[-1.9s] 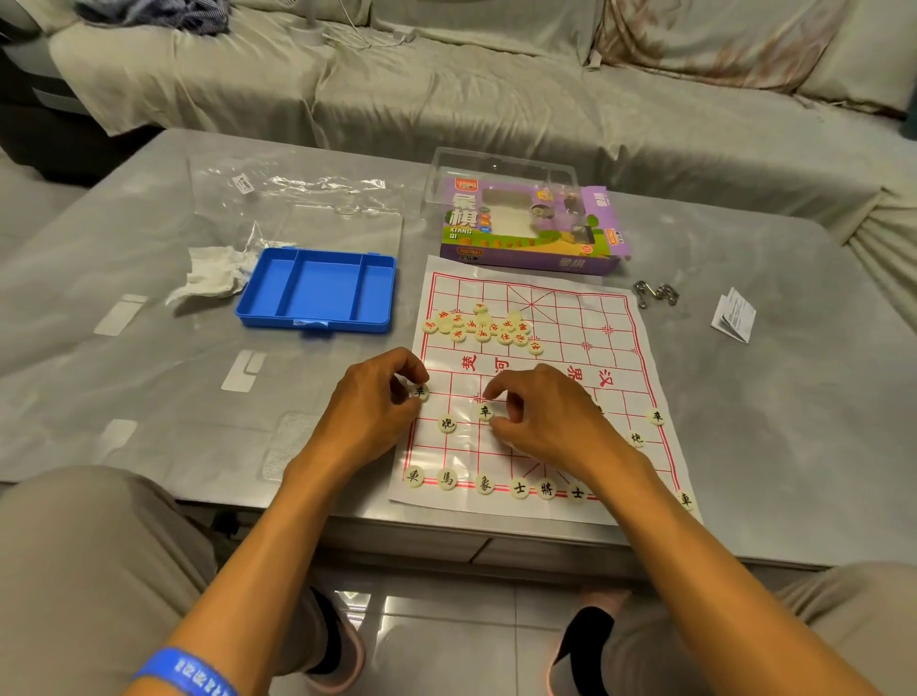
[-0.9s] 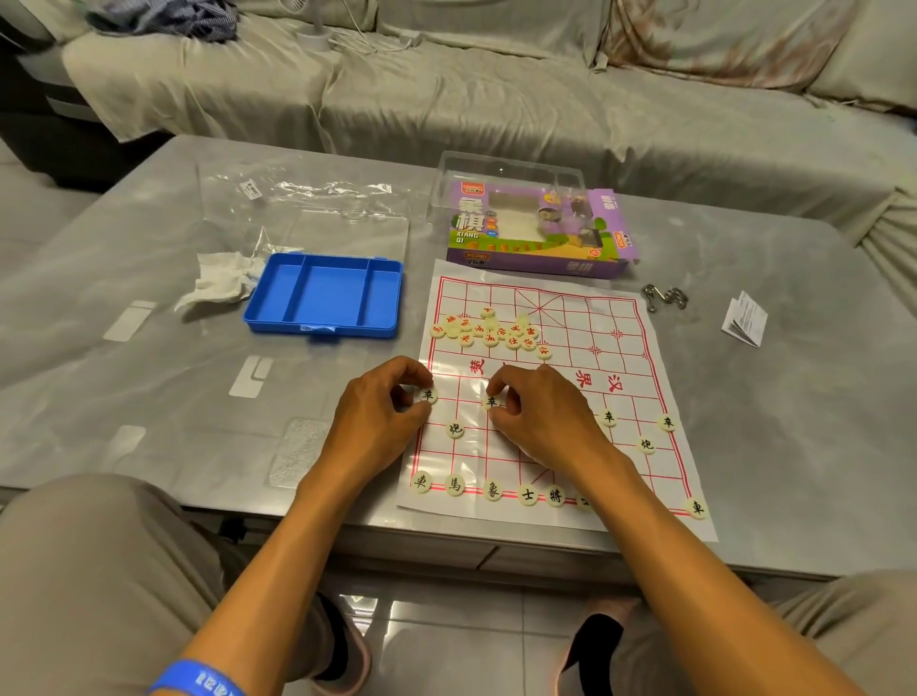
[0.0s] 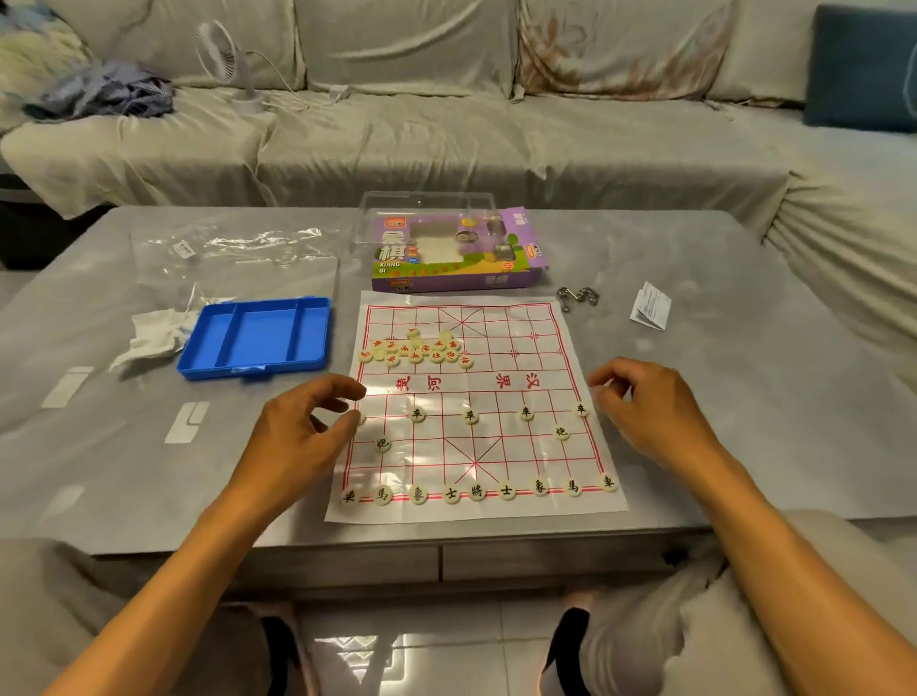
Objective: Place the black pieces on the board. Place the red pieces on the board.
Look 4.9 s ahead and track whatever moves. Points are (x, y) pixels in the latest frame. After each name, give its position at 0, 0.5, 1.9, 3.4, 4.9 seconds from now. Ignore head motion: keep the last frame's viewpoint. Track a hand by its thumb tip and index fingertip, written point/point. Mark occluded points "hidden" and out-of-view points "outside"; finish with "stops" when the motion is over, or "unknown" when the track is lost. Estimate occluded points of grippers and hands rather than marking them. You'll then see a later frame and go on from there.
red advisor piece: (467, 362) (467, 362) (483, 307) stops
left hand: (359, 408)/(365, 386) (385, 360)/(394, 348) (413, 372)/(421, 364) (409, 376)/(425, 361) (407, 379)/(421, 366)
right hand: (593, 383)/(587, 382) (520, 367)/(514, 363) (479, 310)/(477, 299) (514, 339)/(512, 334) (454, 345)/(453, 340)

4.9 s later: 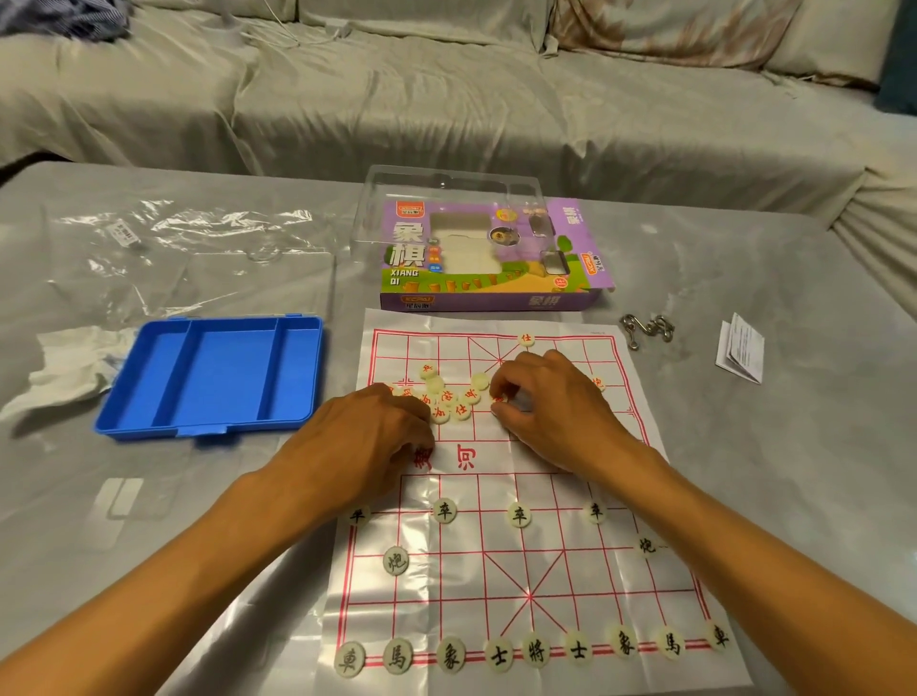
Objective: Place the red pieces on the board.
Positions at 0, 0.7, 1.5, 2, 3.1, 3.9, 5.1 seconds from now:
red elephant piece: hidden (511, 406) (540, 385) (549, 370) (557, 341) stops
red advisor piece: (461, 410) (461, 410) (461, 410) (461, 410) (461, 410) (478, 382) (471, 338)
right hand: (493, 399)/(490, 390) (501, 408)/(502, 379) (541, 376)/(529, 366) (564, 352)/(550, 350) (568, 347)/(558, 328) (501, 401)/(479, 377) (497, 377)/(480, 339)

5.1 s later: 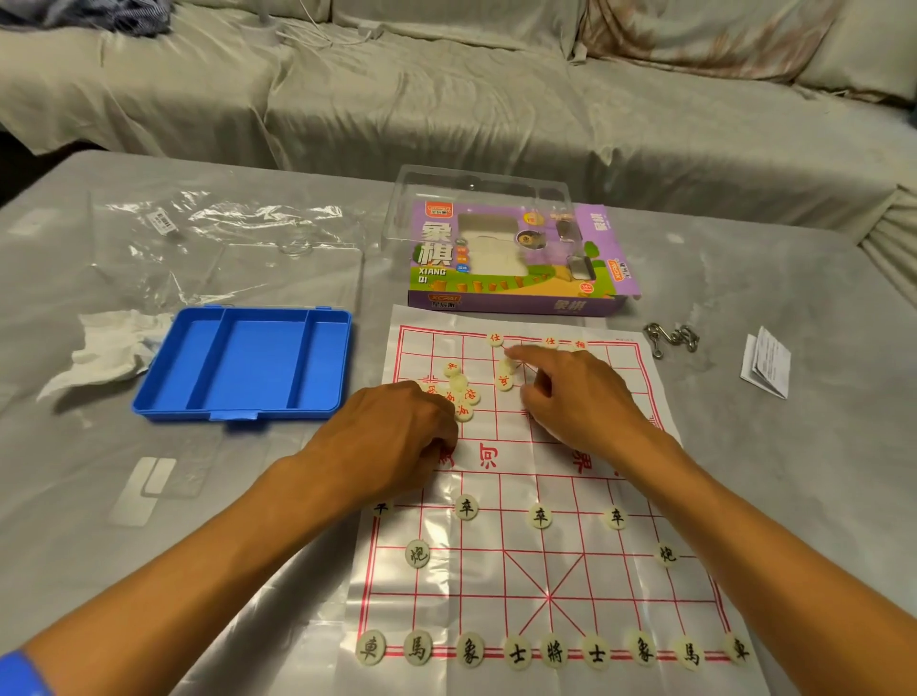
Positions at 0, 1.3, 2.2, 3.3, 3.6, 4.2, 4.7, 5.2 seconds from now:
red soldier piece: (504, 382) (517, 412) (594, 410) (642, 417) (656, 420) stops
red soldier piece: hidden (494, 427) (494, 427) (494, 427) (493, 429) (506, 431) (584, 418) (596, 419)
right hand: (522, 378)/(506, 340) (525, 412)/(507, 398) (651, 435)/(585, 407) (601, 417)/(542, 387) (540, 450)/(487, 410) (506, 429)/(503, 416) (618, 424)/(573, 414) (630, 417)/(585, 410)

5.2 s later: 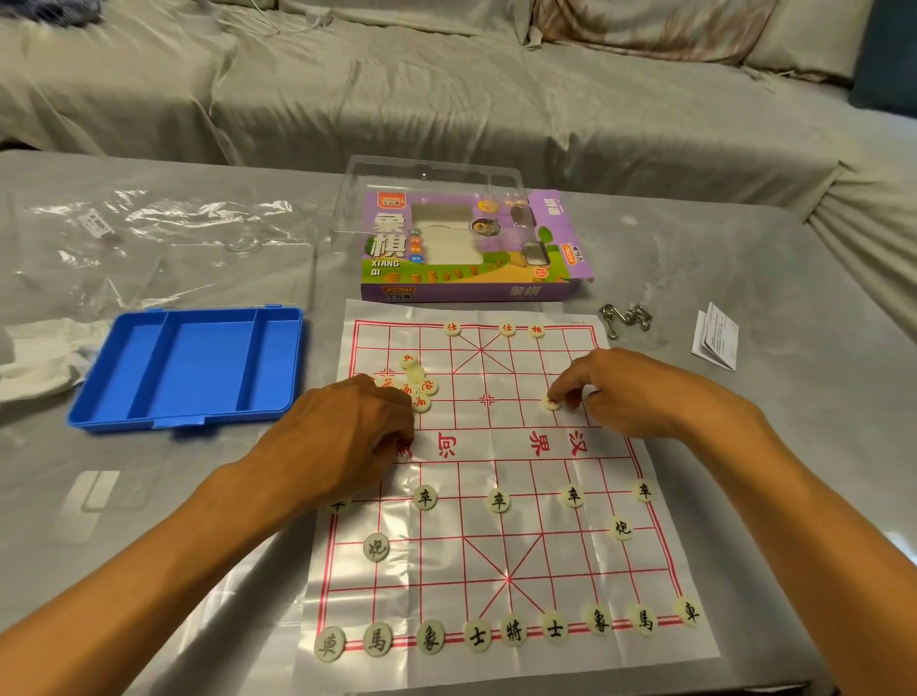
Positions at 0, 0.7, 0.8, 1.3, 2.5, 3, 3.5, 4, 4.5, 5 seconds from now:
red soldier piece: (421, 403) (423, 411) (431, 414) (433, 414) (487, 401) hidden hidden hidden hidden hidden
red cannon piece: (428, 387) (428, 387) (428, 387) (427, 378) (426, 378) (425, 377) (433, 397) (388, 391) (383, 372) (384, 373)
left hand: (414, 441)/(423, 423) (407, 443)/(430, 421) (410, 445)/(429, 422) (410, 442)/(429, 420) (408, 448)/(431, 417) (398, 462)/(422, 422) stops
right hand: (584, 398)/(541, 394) (444, 422)/(411, 394) (443, 412)/(425, 384) (426, 415)/(427, 383) (483, 400)/(482, 364) (412, 382)/(425, 356) (429, 393)/(429, 363) (383, 366)/(384, 349) (385, 372)/(369, 359) (396, 336)/(383, 310)

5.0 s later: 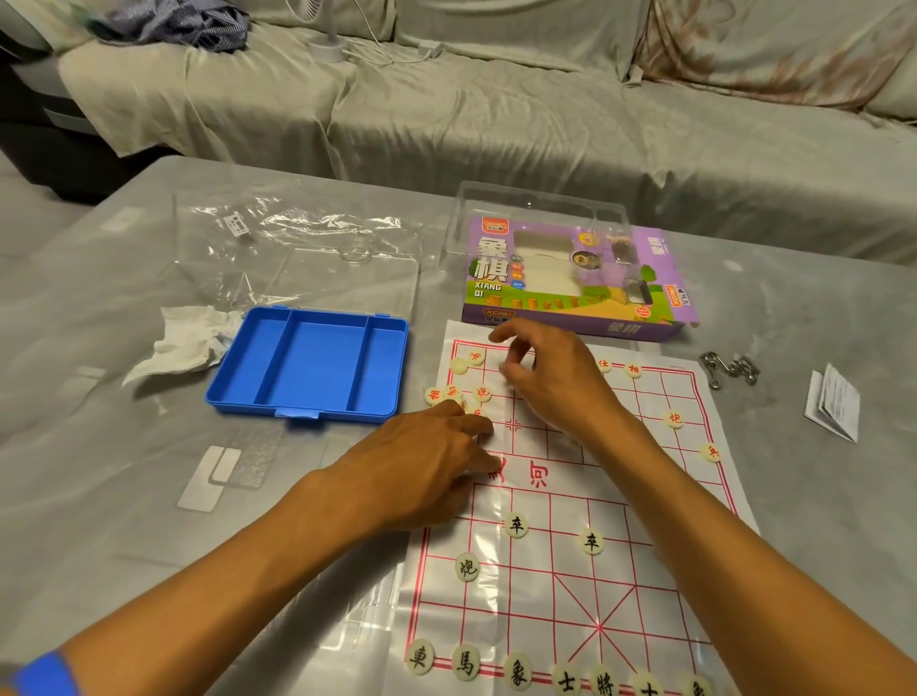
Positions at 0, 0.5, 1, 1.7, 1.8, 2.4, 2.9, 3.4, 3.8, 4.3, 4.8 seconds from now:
red soldier piece: (476, 357) (505, 374) (517, 427) hidden hidden hidden hidden hidden hidden (515, 425) (515, 425)
red soldier piece: (504, 414) (504, 414) (504, 414) (504, 414) (482, 418) (447, 429) stops
red general piece: hidden hidden hidden hidden hidden hidden (484, 388) (484, 391) (488, 393) (577, 378) hidden
left hand: (497, 478)/(522, 441) (494, 479)/(521, 441) (496, 479)/(521, 443) (486, 478)/(481, 447) (483, 476)/(469, 438) (457, 463)/(425, 408) (457, 459)/(427, 401) (458, 457)/(429, 397) (458, 458)/(430, 401) stops
right hand: (498, 358)/(487, 332) (514, 370)/(497, 361) (512, 420)/(508, 413) (496, 416)/(483, 395) (486, 411)/(468, 398) (461, 423)/(437, 405) (484, 386)/(474, 372) (484, 393)/(479, 375) (477, 393)/(481, 375) (561, 383)/(566, 369) (466, 384)/(471, 366)

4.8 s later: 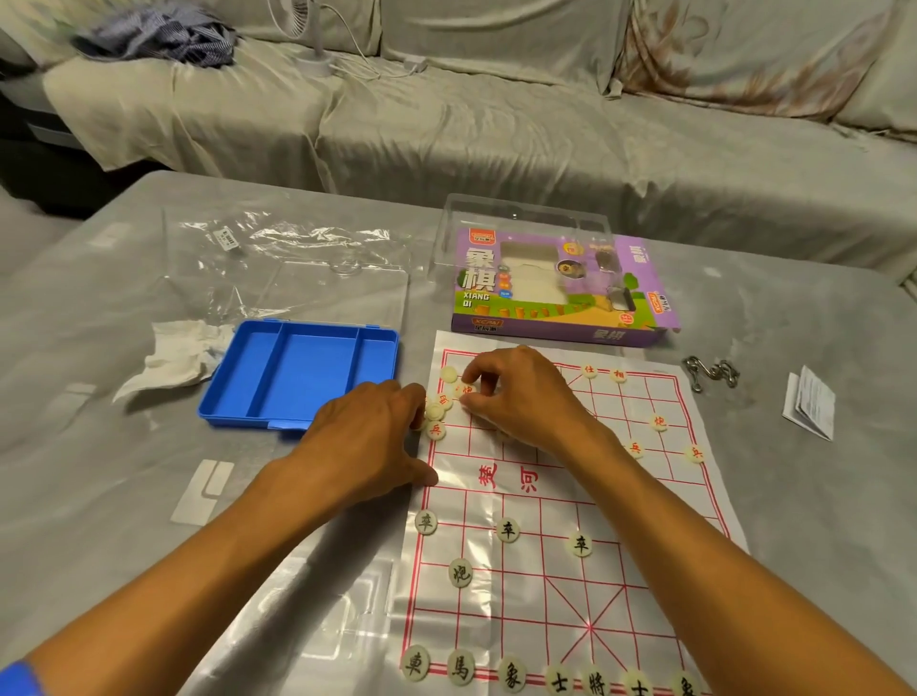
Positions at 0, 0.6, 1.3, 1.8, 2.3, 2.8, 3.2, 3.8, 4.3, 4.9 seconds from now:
red chariot piece: hidden hidden (468, 375) (458, 357) (447, 353) stops
cream round chess piece: (449, 373) (449, 373) (449, 373) (449, 373) (449, 373) (456, 373) (470, 370) (472, 371) (479, 378) (477, 381)
right hand: (457, 392)/(462, 374) (454, 391)/(472, 379) (465, 368)/(466, 366) (457, 352)/(452, 345) (452, 352)/(441, 339) (456, 362)/(454, 366) (474, 351)/(470, 341) (469, 372)/(466, 360) (478, 362)/(488, 369) (465, 377)/(476, 363)

